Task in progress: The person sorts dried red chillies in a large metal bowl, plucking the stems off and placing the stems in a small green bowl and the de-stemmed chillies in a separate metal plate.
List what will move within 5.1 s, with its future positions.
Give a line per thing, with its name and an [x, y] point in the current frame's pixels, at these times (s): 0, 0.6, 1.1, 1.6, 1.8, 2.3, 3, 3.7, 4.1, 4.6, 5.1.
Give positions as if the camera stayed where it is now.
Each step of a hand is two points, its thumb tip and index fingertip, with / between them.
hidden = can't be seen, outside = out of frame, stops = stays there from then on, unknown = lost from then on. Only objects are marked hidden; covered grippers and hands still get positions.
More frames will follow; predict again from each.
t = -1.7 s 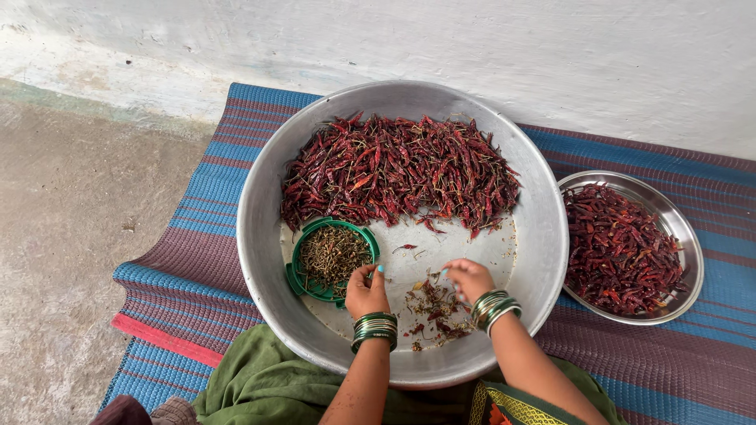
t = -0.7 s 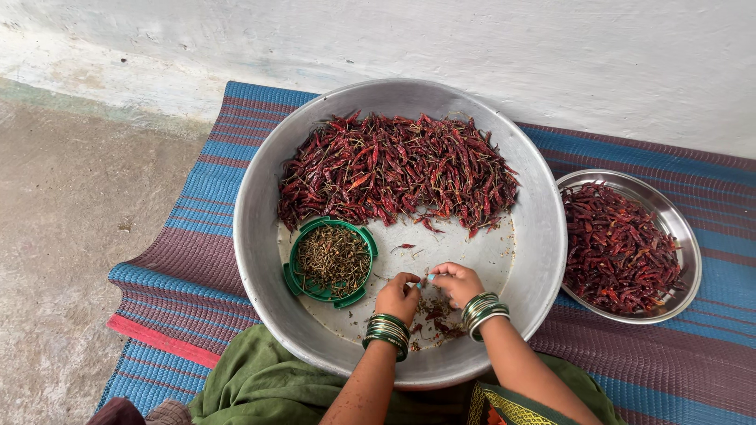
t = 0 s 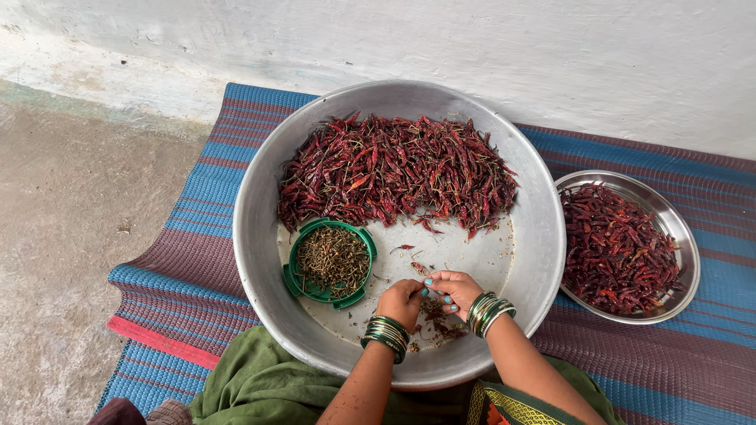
left hand: [420, 294]/[420, 287] [402, 287]/[396, 284] [421, 295]/[417, 281] [420, 292]/[415, 289] [423, 293]/[421, 289] [345, 267]/[328, 265] [410, 282]/[409, 278] [422, 292]/[425, 288] [418, 287]/[421, 292] [377, 266]/[379, 270] [382, 268]/[376, 257]
right hand: [432, 283]/[426, 281] [438, 283]/[433, 281] [428, 279]/[423, 275] [424, 281]/[421, 282] [428, 278]/[427, 281] [425, 267]/[423, 255] [419, 283]/[418, 274] [428, 277]/[424, 280] [430, 278]/[426, 284] [449, 260]/[445, 265] [414, 248]/[409, 246]

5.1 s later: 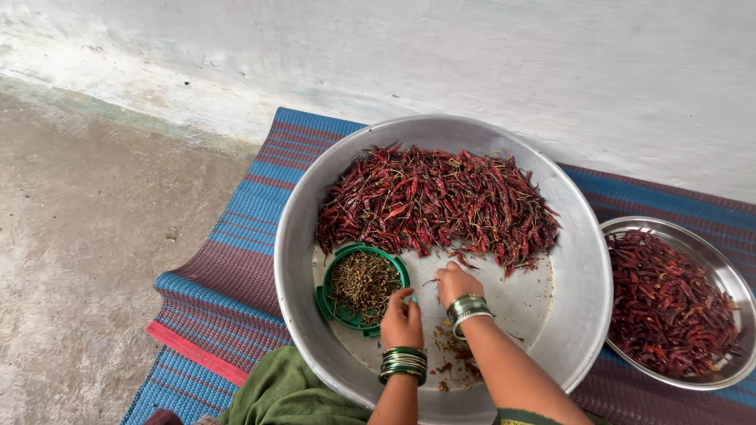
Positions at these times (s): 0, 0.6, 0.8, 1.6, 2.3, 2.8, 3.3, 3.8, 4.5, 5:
handful of dried red chilli pieces: [461, 352] [461, 352] [461, 352] [461, 352] [461, 352] [461, 352] [461, 352] [461, 352] [461, 352] [428, 339]
single dried red chilli: [435, 280] [458, 314] [466, 307] hidden hidden hidden hidden hidden hidden hidden
left hand: [410, 300]/[405, 288] [450, 306]/[448, 308] [456, 300]/[455, 305] [430, 341]/[427, 336] [444, 337]/[438, 337] [454, 347]/[450, 351] [454, 345]/[448, 341] [455, 348]/[450, 337] [448, 339]/[449, 339] [434, 336]/[437, 340]
right hand: [443, 281]/[438, 278] [463, 313]/[462, 312] [471, 308]/[470, 302] [502, 319]/[500, 316] [472, 356]/[470, 344] [462, 346]/[458, 341] [459, 351]/[457, 340] [461, 336]/[460, 333] [461, 339]/[458, 339] [480, 331]/[479, 311]

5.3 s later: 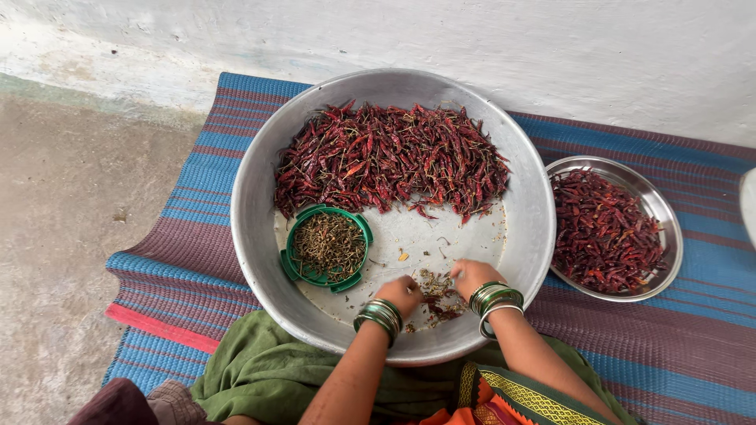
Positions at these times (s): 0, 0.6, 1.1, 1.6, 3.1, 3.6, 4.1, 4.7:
handful of dried red chilli pieces: [411, 290] [409, 293] hidden hidden [400, 281] [403, 278] [397, 280] [414, 294]
left hand: [418, 288]/[418, 290] [416, 281]/[414, 286] [423, 283]/[421, 283] [419, 279]/[418, 282] [397, 264]/[400, 266] [395, 262]/[409, 264] [399, 256]/[403, 265] [430, 281]/[425, 284]
right hand: [459, 281]/[455, 276] [437, 284]/[437, 278] [429, 282]/[430, 277] [429, 279]/[425, 276] [434, 273]/[430, 276] [427, 251]/[419, 251] [445, 322]/[440, 312] [436, 282]/[431, 278]

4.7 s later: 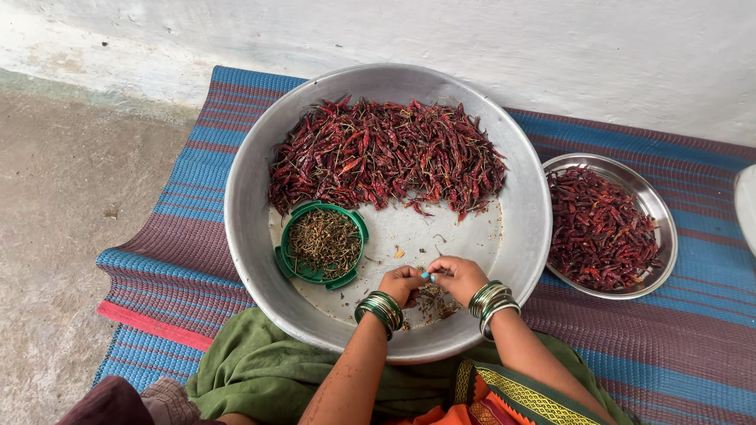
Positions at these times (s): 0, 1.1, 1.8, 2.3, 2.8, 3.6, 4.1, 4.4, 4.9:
handful of dried red chilli pieces: [412, 292] [395, 281] [412, 292] [412, 291] [402, 283] stops
left hand: [428, 278]/[423, 281] [389, 252]/[389, 270] [424, 276]/[423, 279] [424, 270]/[423, 274] [412, 265]/[412, 272] [392, 254]/[405, 261] [388, 254]/[404, 265] [401, 260]/[414, 266] [401, 259]/[411, 266]
right hand: [434, 279]/[429, 275] [450, 313]/[450, 309] [436, 279]/[427, 272] [437, 267]/[431, 265] [444, 292]/[439, 292] [452, 280]/[458, 278] [446, 281]/[447, 285] [430, 256]/[417, 255] [424, 262]/[416, 244]

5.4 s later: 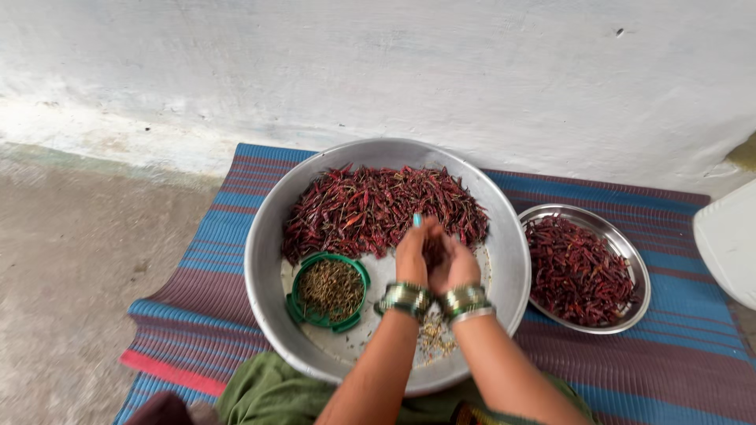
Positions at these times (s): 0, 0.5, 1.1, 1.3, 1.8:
handful of dried red chilli pieces: [433, 251] [466, 261] [505, 273] [584, 271] hidden
left hand: [419, 226]/[432, 221] [528, 195]/[514, 180] [445, 235]/[468, 219] [421, 241]/[453, 229] [388, 248]/[418, 241]
right hand: [454, 238]/[437, 232] [508, 191]/[487, 185] [521, 263]/[514, 250] [599, 259]/[599, 252] [695, 249]/[647, 254]

